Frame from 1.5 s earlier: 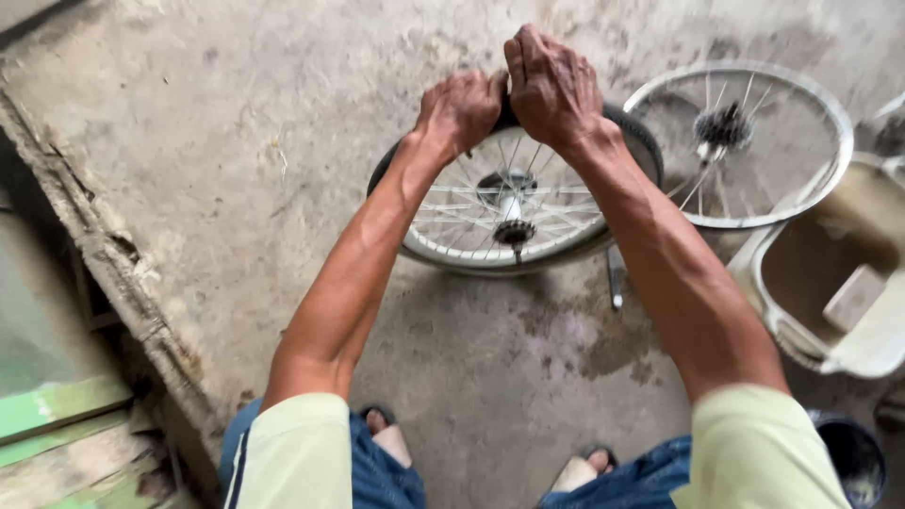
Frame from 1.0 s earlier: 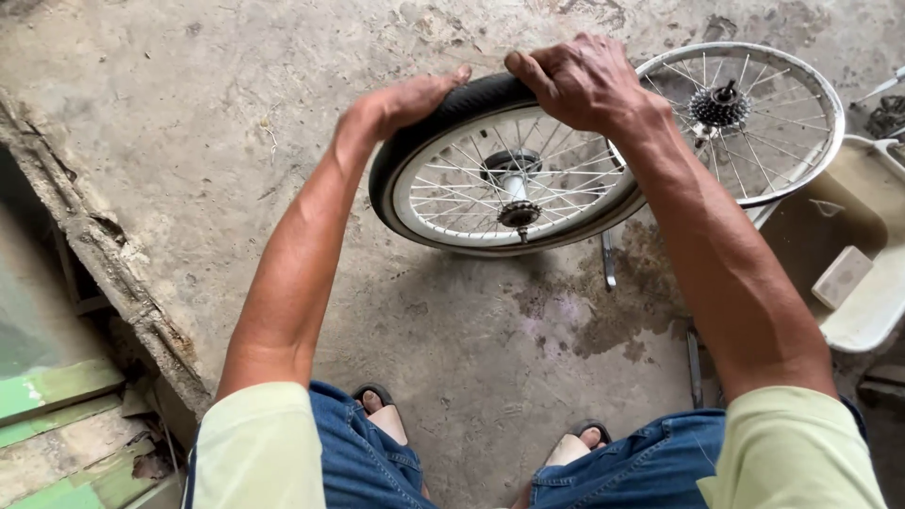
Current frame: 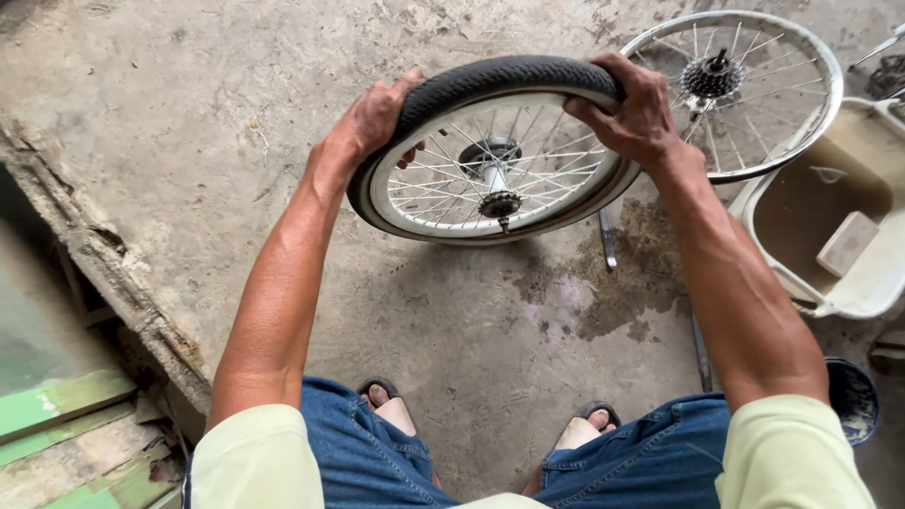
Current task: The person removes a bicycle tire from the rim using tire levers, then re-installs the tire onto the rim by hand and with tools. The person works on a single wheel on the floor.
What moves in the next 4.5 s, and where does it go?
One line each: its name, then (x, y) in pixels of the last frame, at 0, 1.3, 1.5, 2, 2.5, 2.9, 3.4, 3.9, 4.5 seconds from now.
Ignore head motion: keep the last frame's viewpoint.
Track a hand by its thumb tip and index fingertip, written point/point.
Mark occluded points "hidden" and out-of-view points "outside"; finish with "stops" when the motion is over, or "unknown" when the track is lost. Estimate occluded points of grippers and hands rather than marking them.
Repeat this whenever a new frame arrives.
white-rimmed bicycle wheel with tire: (495, 158) (459, 164) (453, 164) (447, 162) (445, 156) (448, 151) (440, 155) (438, 155) (447, 169)
left hand: (409, 91)/(426, 78) (481, 120)/(469, 90) (486, 121)/(469, 85) (488, 114)/(456, 85) (499, 94)/(492, 51) (521, 98)/(512, 105) (505, 96)/(497, 98) (485, 97)/(485, 105) (418, 116)/(398, 71)
right hand: (569, 98)/(585, 75) (524, 116)/(523, 92) (511, 140)/(514, 78) (534, 128)/(540, 86) (524, 132)/(543, 75) (524, 140)/(549, 77) (499, 154)/(523, 81) (504, 145)/(517, 84) (530, 153)/(536, 102)

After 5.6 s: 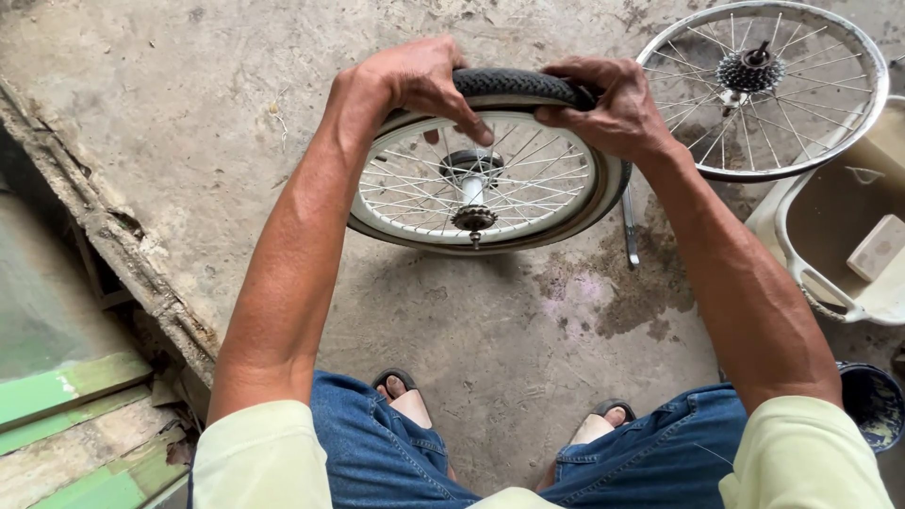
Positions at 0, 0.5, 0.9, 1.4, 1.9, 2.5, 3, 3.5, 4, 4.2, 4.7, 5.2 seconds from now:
white-rimmed bicycle wheel with tire: (475, 170) (474, 172) (477, 173) (479, 173) (471, 171) (460, 224) (472, 226) (466, 224) (462, 217) (457, 216) (461, 216) (457, 205)
flat metal tire lever: (628, 226) (628, 226) (628, 226) (628, 226) (628, 226) (628, 226) (628, 226) (628, 226) (626, 189) (639, 184) outside (811, 181)
left hand: (477, 138)/(461, 111) (461, 132)/(463, 110) (483, 138)/(477, 110) (511, 132)/(506, 95) (490, 126)/(492, 95) (460, 144)/(454, 124) (467, 156)/(451, 106) (386, 271)/(347, 281) (381, 260)/(344, 265) (376, 255)/(355, 261) (386, 254)/(374, 258) (417, 275)/(397, 280)
right hand: (542, 117)/(542, 75) (513, 123)/(521, 78) (505, 44)/(532, 101) (522, 46)/(528, 80) (594, 162)/(606, 120) (555, 193)/(564, 190) (558, 188)/(570, 199) (619, 203)/(641, 213) (604, 220)/(618, 221) (627, 217)/(632, 220) (864, 208)/(851, 217) (784, 196)/(777, 193)

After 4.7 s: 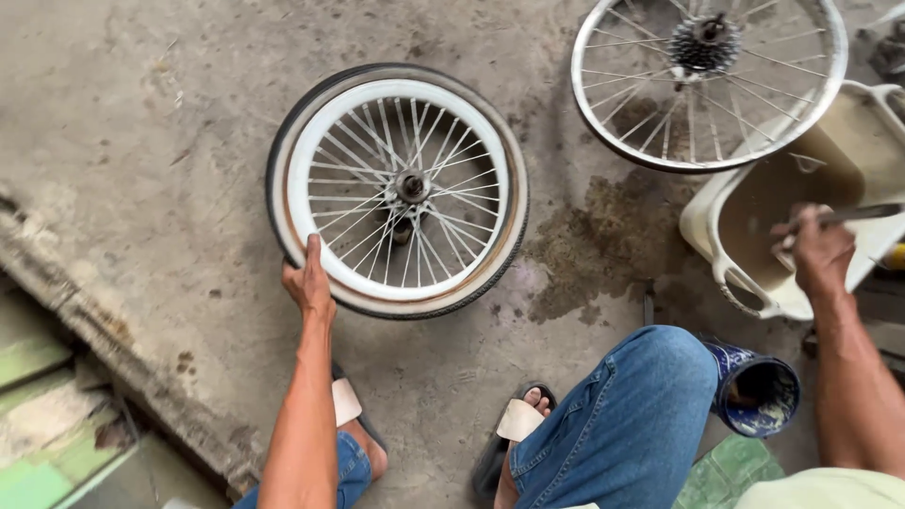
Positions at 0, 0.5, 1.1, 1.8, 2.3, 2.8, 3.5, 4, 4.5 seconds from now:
white-rimmed bicycle wheel with tire: (400, 191) (397, 178) (372, 175) (374, 176) (390, 176) (418, 148) stops
flat metal tire lever: (846, 215) (751, 182) (559, 242) stops
green-handled brush: hidden hidden hidden hidden hidden hidden (772, 362) (629, 207) (489, 237)
left hand: (316, 235)/(306, 237) (353, 256)/(335, 258) (325, 247)/(311, 254) (330, 252)/(312, 251) (342, 242)/(323, 251) (354, 206)/(329, 204) (370, 222)/(341, 216) (374, 233)/(343, 228) (376, 232)/(340, 232)
right hand: (805, 198)/(792, 205) (730, 183)/(724, 178) (767, 335)/(763, 329) (721, 381)/(721, 402) (748, 377)/(762, 392) (727, 362)/(741, 368) (756, 345)/(769, 365) (630, 206)/(631, 205) (473, 239)/(475, 238)

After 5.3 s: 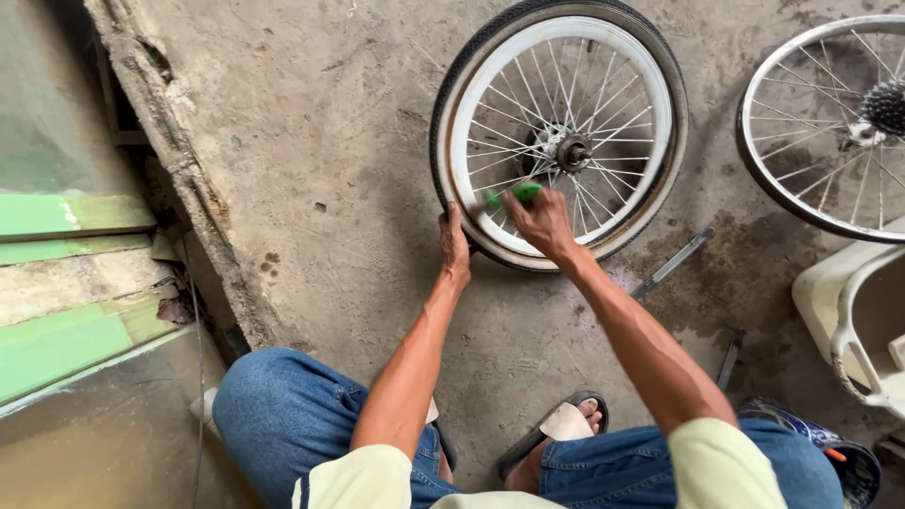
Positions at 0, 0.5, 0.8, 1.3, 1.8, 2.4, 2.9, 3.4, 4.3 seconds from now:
white-rimmed bicycle wheel with tire: (561, 139) (563, 134) (562, 133) (563, 135) (561, 129) (556, 140) (552, 141) (540, 143) (541, 145)
green-handled brush: (509, 195) (472, 159) (466, 194) (453, 113) (462, 172) (679, 201) (729, 145) (727, 273) (871, 507)
left hand: (450, 196)/(453, 199) (453, 200)/(458, 197) (453, 197)/(456, 193) (457, 204)/(463, 201) (453, 201)/(469, 199) (456, 218)/(455, 219) (445, 203)/(448, 204) (434, 180)/(417, 178) (525, 286)/(527, 262)
right hand: (490, 172)/(494, 177) (467, 133)/(465, 145) (463, 155)/(466, 168) (468, 98)/(463, 110) (478, 151)/(476, 172) (667, 205)/(666, 219) (685, 133)/(688, 133) (684, 273)/(681, 260) (688, 300)/(679, 277)

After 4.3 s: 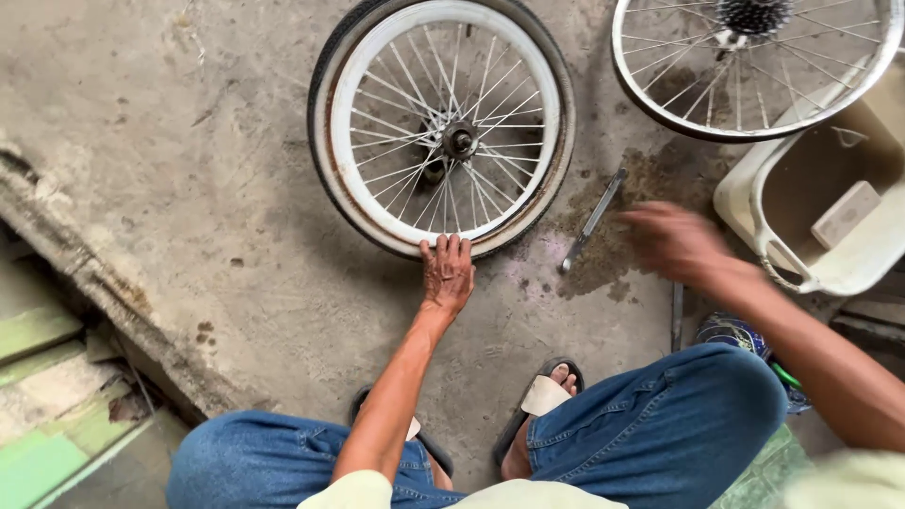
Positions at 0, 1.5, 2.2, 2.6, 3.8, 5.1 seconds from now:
white-rimmed bicycle wheel with tire: (444, 127) (455, 129) (459, 132) (455, 133) (459, 134) (464, 128)
right hand: (618, 237)/(606, 217) (524, 241)/(520, 226) (518, 243)/(508, 221) (519, 244)/(513, 212) (525, 244)/(518, 216) (522, 241)/(507, 219)

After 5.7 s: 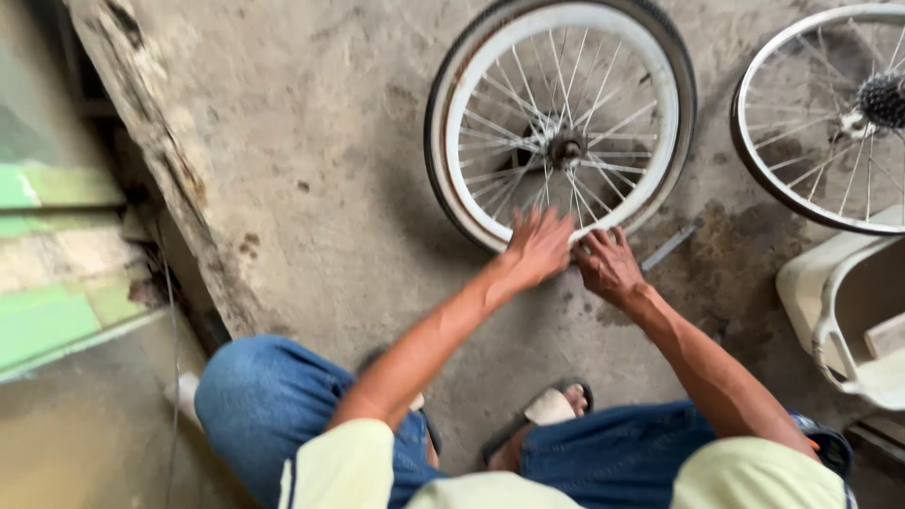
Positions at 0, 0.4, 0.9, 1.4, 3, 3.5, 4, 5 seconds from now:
white-rimmed bicycle wheel with tire: (561, 131) (560, 131) (558, 136) (572, 125) (533, 132) (528, 134) (555, 132) (561, 133)
flat metal tire lever: (667, 246) (667, 246) (667, 246) (667, 246) (684, 261) outside (891, 223) (532, 185)
left hand: (568, 254)/(571, 219) (865, 409)/outside (877, 467)/outside (745, 340)/(783, 276) (450, 186)/(422, 174) (447, 190)/(423, 171) (453, 157)/(429, 150) (457, 160)/(447, 168)
right hand: (579, 258)/(565, 241) (580, 259)/(571, 242) (583, 258)/(574, 246) (584, 252)/(576, 241) (690, 246)/(683, 253) outside (873, 261)/(862, 254) (524, 159)/(512, 152)

